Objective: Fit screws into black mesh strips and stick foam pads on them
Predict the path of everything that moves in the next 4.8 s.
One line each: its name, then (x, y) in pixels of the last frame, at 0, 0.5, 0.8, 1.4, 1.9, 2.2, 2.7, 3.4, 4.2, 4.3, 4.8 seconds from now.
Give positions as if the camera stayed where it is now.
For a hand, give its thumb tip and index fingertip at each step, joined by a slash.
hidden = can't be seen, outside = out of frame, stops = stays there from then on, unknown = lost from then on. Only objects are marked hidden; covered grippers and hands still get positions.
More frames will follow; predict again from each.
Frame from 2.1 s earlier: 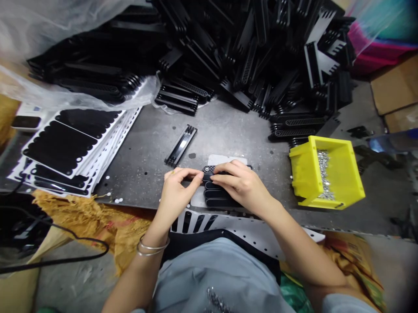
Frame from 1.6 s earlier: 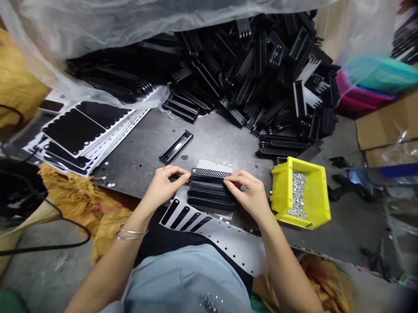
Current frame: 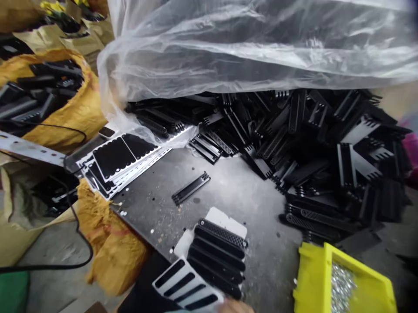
white backing sheet with a few pads: hidden hidden hidden (193, 295) (190, 293) outside outside (183, 278) outside stops
full sheet of black foam pads: (127, 150) (127, 150) (127, 150) (131, 148) (131, 157) (133, 198) (113, 241) (146, 273) (188, 293) (188, 292) (189, 297)
black foam pad: hidden hidden hidden hidden hidden hidden hidden hidden outside outside (220, 244)

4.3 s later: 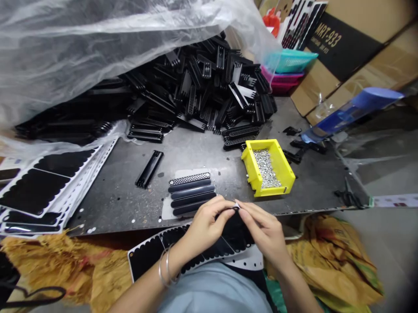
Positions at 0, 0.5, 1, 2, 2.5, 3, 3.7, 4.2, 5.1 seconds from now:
bunch of black mesh strips: (192, 193) (192, 193) (192, 193) (192, 193) (193, 193) (224, 201) (196, 190) stops
white backing sheet with a few pads: (245, 259) (245, 259) (245, 259) (245, 259) (245, 259) (245, 259) (245, 259) (231, 249) (222, 247)
full sheet of black foam pads: (193, 244) (198, 248) (198, 248) (198, 248) (198, 248) (198, 248) (201, 250) (148, 251) (144, 242)
black foam pad: (234, 210) (183, 182) (177, 183) (187, 179) (190, 178) hidden hidden hidden hidden
left hand: (232, 208)/(239, 209) (170, 185)/(174, 183) (166, 183)/(172, 183) (169, 181)/(171, 184) (190, 197)/(180, 172) (219, 227)/(200, 175) (160, 239)/(168, 238) (190, 255)/(202, 258) (180, 218)/(188, 227)
right hand: (244, 209)/(237, 200) (196, 189)/(190, 187) (174, 186)/(172, 187) (203, 174)/(201, 176) (229, 173)/(222, 166) unknown

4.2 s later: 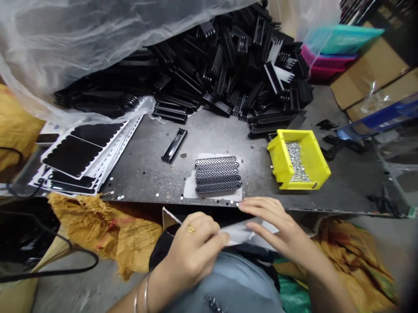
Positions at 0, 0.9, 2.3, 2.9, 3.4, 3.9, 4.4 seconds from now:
white backing sheet with a few pads: (245, 233) (237, 231) (225, 229) (226, 231) (226, 230) (234, 235) (232, 237)
full sheet of black foam pads: (175, 221) (171, 212) stops
black foam pad: hidden (211, 233) (208, 188) (209, 188) (215, 187) (220, 186) (220, 186)
black foam pad: hidden (197, 233) (185, 223) (185, 223) (188, 220) (197, 230) (197, 229)
left hand: (217, 230)/(229, 234) (205, 196)/(210, 207) (194, 188)/(198, 188) (196, 187)/(197, 190) (196, 187)/(194, 191) stops
right hand: (251, 223)/(241, 208) (216, 211)/(209, 199) (210, 192)/(201, 190) (213, 194)/(204, 189) (235, 186)/(229, 185) (213, 225)/(202, 216) (205, 224)/(200, 205)

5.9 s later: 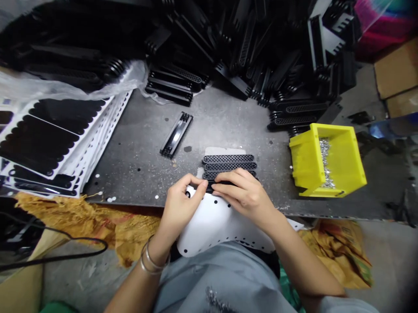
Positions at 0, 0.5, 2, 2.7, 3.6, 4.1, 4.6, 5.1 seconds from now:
white backing sheet with a few pads: (225, 226) (234, 227) (225, 222) (232, 223) (202, 255) (220, 228) (219, 225) (225, 225)
black foam pad: hidden hidden (219, 177) (224, 176) (229, 191) (218, 176) (220, 178) (226, 176)
left hand: (204, 183)/(203, 189) (204, 183)/(201, 188) (204, 175)/(203, 179) (204, 173)/(202, 176) (208, 197)/(209, 217) (200, 176)/(204, 173) (207, 174)/(205, 177) (207, 173)/(203, 178)
right hand: (219, 194)/(215, 188) (253, 187)/(244, 180) (219, 180)/(211, 177) (250, 174)/(247, 176) unknown

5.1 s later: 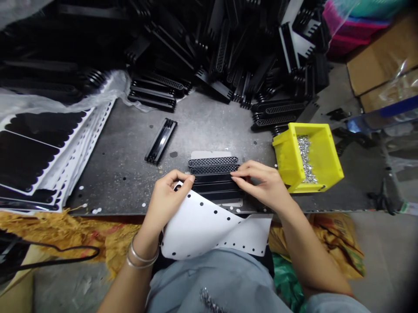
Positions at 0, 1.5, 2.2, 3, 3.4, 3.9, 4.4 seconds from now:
white backing sheet with a few pads: (212, 228) (298, 223) hidden hidden hidden hidden hidden
full sheet of black foam pads: hidden (215, 227) (215, 227) (215, 227) (215, 227) (215, 227) (218, 263)
black foam pad: hidden (252, 209) (271, 177) (204, 172) (211, 171) stops
left hand: (193, 177)/(190, 182) (258, 267)/(253, 219) (236, 198)/(240, 178) (189, 170)/(190, 176) (190, 170)/(188, 178) (221, 225)/(224, 220) (201, 272)/(209, 275)
right hand: (236, 177)/(230, 175) (299, 220)/(293, 215) (277, 188)/(278, 180) (202, 175)/(195, 174) (233, 168)/(226, 168) (265, 173)/(261, 164) (263, 259)/(254, 244)

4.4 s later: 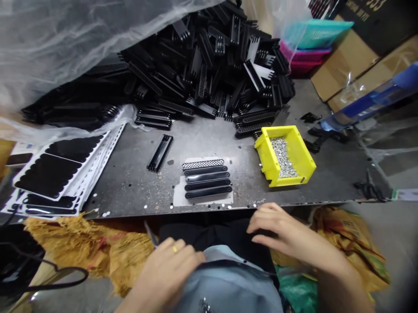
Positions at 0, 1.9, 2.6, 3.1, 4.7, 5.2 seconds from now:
full sheet of black foam pads: (212, 256) (203, 227) (212, 226) stops
left hand: (194, 257)/(202, 262) (264, 202)/(262, 200) (179, 164)/(186, 166) (183, 165)/(184, 169) unknown

